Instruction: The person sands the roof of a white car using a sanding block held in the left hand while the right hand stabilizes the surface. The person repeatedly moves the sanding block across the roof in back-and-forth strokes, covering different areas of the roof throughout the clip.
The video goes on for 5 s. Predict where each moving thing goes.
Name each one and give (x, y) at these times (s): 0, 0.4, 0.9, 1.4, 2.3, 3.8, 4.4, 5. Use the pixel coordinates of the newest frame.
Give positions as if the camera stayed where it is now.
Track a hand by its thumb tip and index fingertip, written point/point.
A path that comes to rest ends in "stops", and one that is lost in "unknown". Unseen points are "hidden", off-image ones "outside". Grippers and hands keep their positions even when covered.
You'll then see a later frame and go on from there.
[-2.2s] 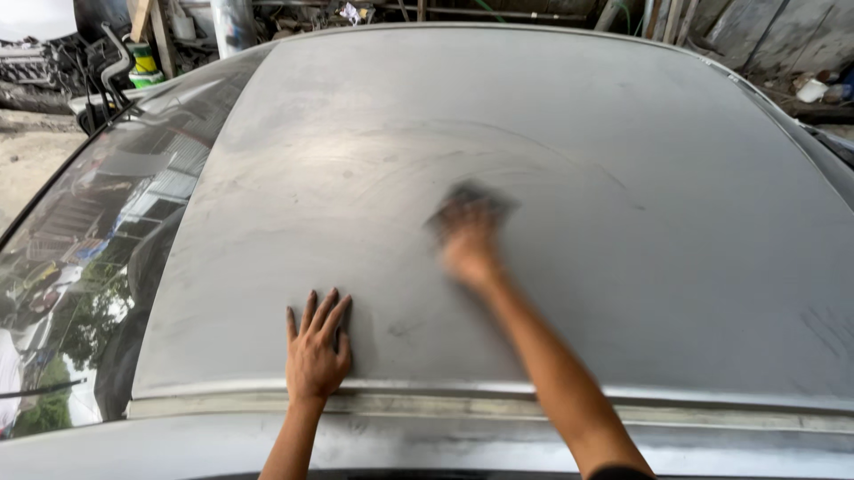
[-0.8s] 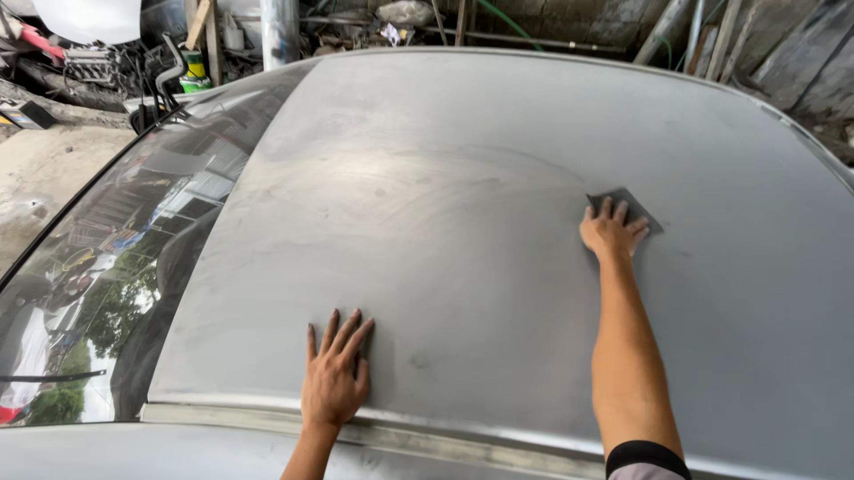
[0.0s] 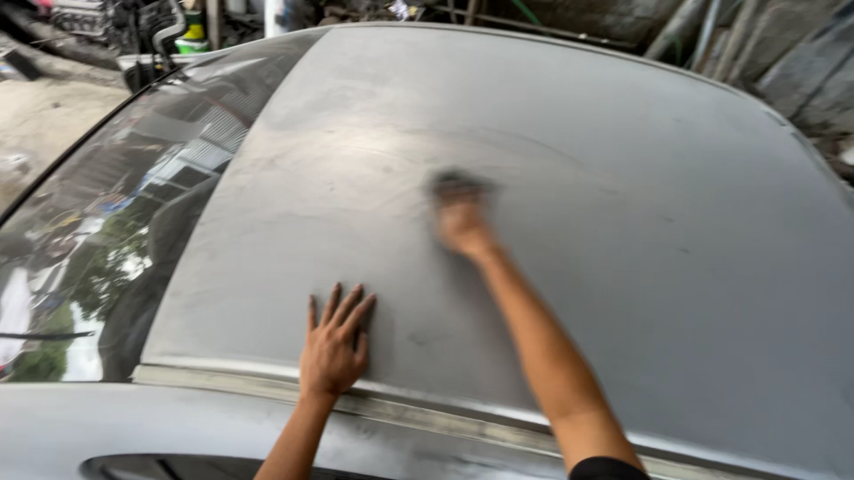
dark square sanding pad: (462, 195) (593, 186) (596, 220) (591, 202) (484, 240) (407, 227) (433, 230) (534, 192)
right hand: (448, 207)/(451, 184) (575, 199)/(586, 175) (555, 230)/(561, 207) (542, 204)/(552, 187) (484, 262)/(485, 233) (416, 237)/(415, 214) (437, 242)/(436, 219) (506, 205)/(513, 186)

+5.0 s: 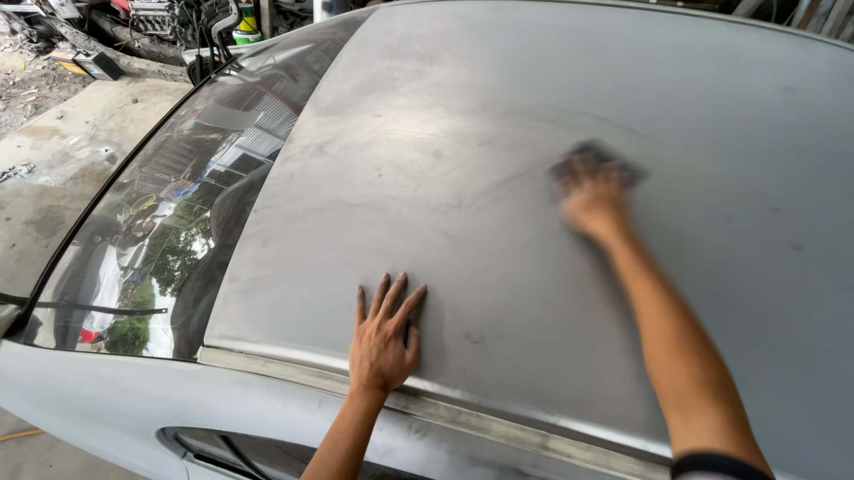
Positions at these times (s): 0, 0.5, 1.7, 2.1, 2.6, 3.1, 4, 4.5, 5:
dark square sanding pad: (596, 172) (584, 187) (503, 279) (491, 298) (501, 263) (603, 235) (533, 264) (463, 196) (512, 227)
left hand: (408, 327)/(420, 285) (408, 310)/(406, 270) (505, 349)/(516, 295) (472, 343)/(505, 304) (515, 281)/(546, 244) (575, 274)/(600, 209) (550, 288)/(573, 252) (506, 211)/(501, 184) (539, 245)/(536, 213)
right hand: (563, 188)/(571, 167) (537, 209)/(541, 185) (537, 259)/(526, 268) (518, 278)/(511, 282) (618, 286)/(637, 262) (618, 303)/(664, 270) (619, 306)/(652, 270) (622, 318)/(640, 288) (614, 315)/(632, 281)

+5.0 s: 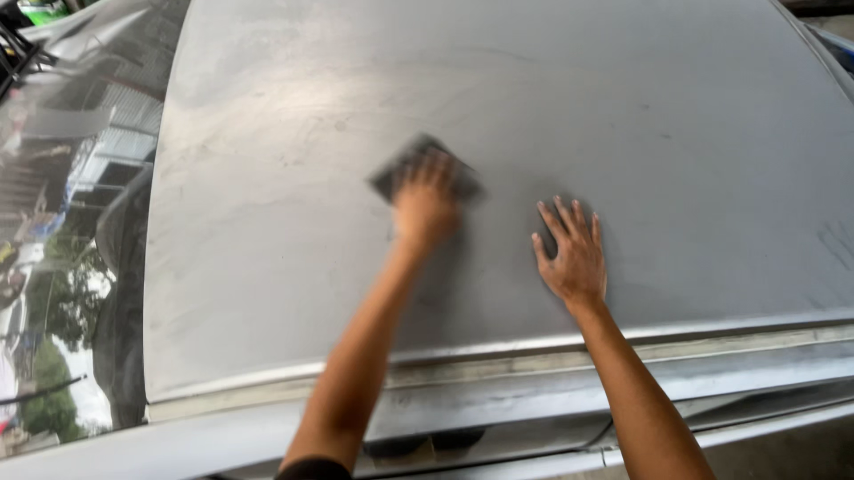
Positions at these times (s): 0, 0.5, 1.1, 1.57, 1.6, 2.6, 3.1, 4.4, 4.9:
dark square sanding pad: (426, 177) (385, 176) (395, 224) (304, 222) (354, 223) (192, 306) (269, 257) (422, 250) (396, 265)
left hand: (455, 189)/(444, 158) (405, 184)/(403, 154) (395, 230)/(396, 201) (322, 236)/(311, 193) (369, 243)/(367, 200) (247, 248)/(220, 222) (321, 227)/(286, 205) (437, 264)/(435, 224) (412, 272)/(412, 237)
right hand: (535, 237)/(544, 202) (526, 228)/(546, 196) (511, 217)/(530, 185) (518, 208)/(528, 180) (522, 205)/(530, 179) (514, 219)/(507, 199) (521, 217)/(514, 199) (512, 247)/(507, 222) (514, 248)/(508, 224)

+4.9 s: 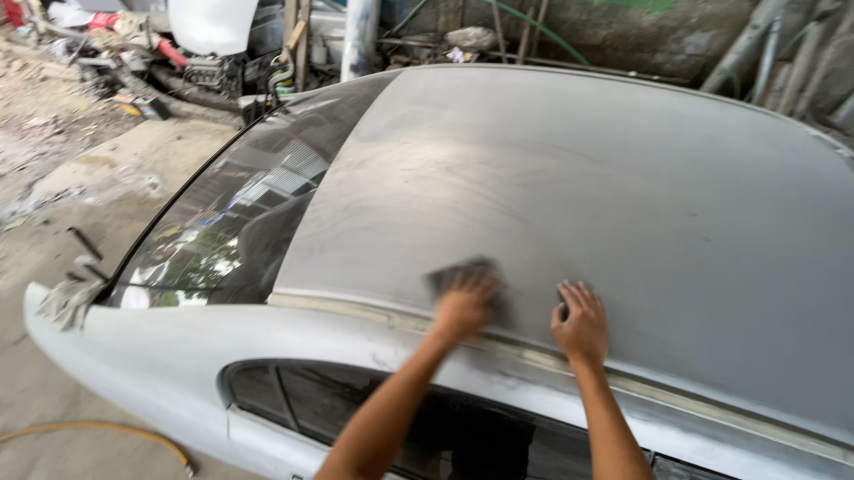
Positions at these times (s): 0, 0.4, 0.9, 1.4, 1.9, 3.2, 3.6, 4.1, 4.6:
dark square sanding pad: (464, 285) (403, 265) (393, 268) (368, 265) (377, 262) (506, 307) (459, 282) (444, 269) (444, 284)
left hand: (474, 294)/(483, 268) (435, 267)/(434, 246) (432, 270)/(422, 242) (409, 262)/(402, 237) (414, 262)/(402, 237) (516, 335)/(528, 304) (484, 305)/(480, 267) (469, 289)/(467, 257) (470, 306)/(474, 272)

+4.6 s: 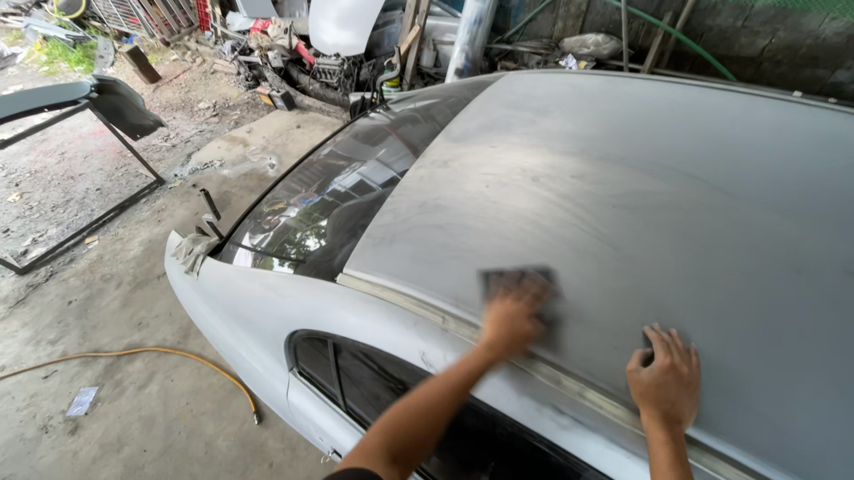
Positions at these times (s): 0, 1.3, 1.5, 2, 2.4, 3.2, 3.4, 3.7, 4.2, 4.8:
dark square sanding pad: (518, 297) (542, 298) (475, 247) (452, 245) (574, 306) (462, 250) (507, 277) (509, 275) (496, 264) (461, 241)
left hand: (543, 325)/(553, 291) (547, 325)/(564, 290) (500, 270)/(510, 236) (479, 261)/(482, 232) (566, 331)/(587, 298) (486, 268)/(494, 239) (519, 304)/(534, 273) (519, 299)/(532, 274) (505, 282)/(521, 258) (478, 258)/(484, 228)

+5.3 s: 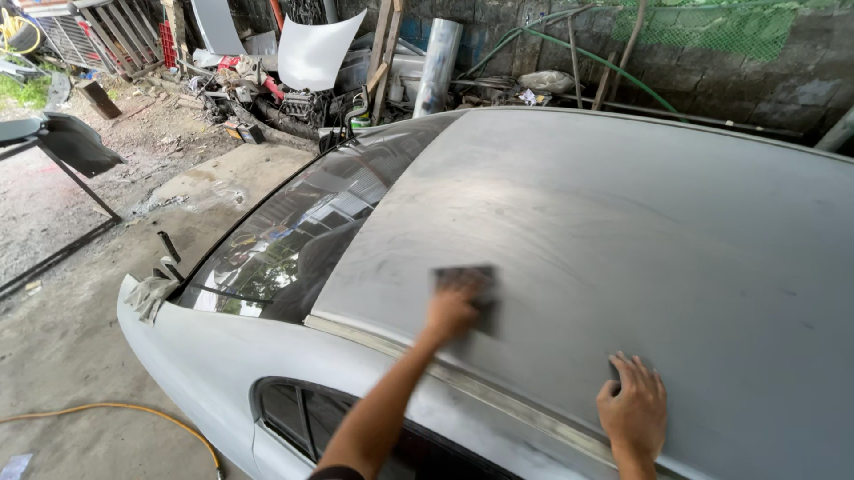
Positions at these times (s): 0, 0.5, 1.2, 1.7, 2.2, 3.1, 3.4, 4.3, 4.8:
dark square sanding pad: (464, 292) (504, 316) (434, 275) (456, 291) (477, 308) (475, 307) (430, 284) (553, 362) (543, 351)
left hand: (471, 309)/(482, 279) (505, 329)/(519, 296) (461, 289)/(462, 259) (464, 308)/(475, 279) (481, 326)/(493, 296) (487, 325)/(499, 297) (444, 303)/(452, 273) (549, 388)/(567, 358) (530, 371)/(548, 344)

